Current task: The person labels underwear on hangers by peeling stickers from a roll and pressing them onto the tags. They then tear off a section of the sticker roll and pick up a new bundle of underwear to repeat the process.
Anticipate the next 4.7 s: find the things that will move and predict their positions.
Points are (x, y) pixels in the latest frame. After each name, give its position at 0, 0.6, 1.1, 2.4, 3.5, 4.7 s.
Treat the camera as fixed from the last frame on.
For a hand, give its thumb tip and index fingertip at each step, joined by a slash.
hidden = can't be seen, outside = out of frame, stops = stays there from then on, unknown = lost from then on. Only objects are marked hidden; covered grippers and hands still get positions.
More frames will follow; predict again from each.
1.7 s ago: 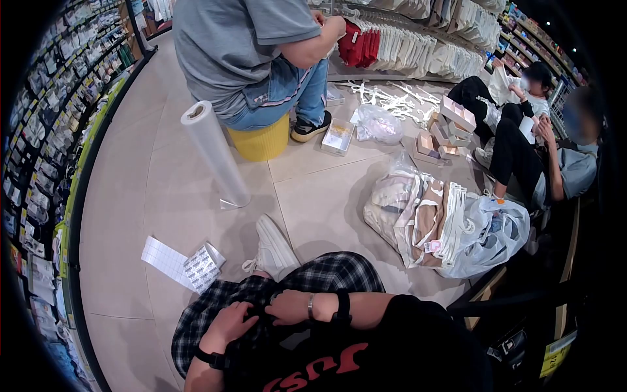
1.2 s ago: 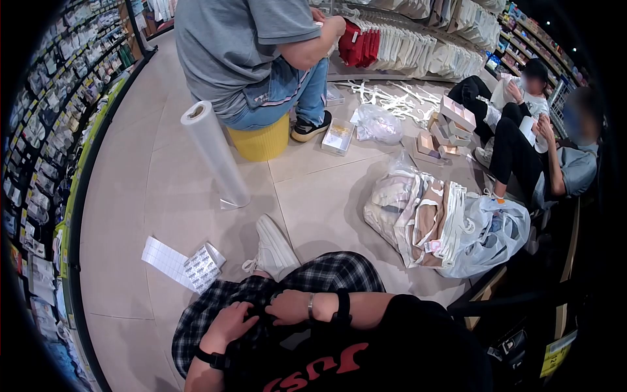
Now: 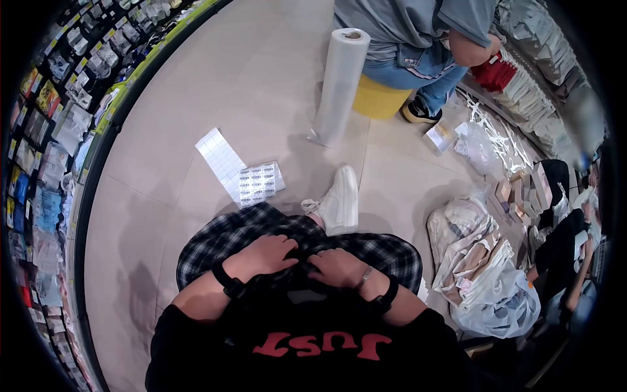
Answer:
right hand: (310, 275)/(313, 264) (312, 276)/(298, 256) stops

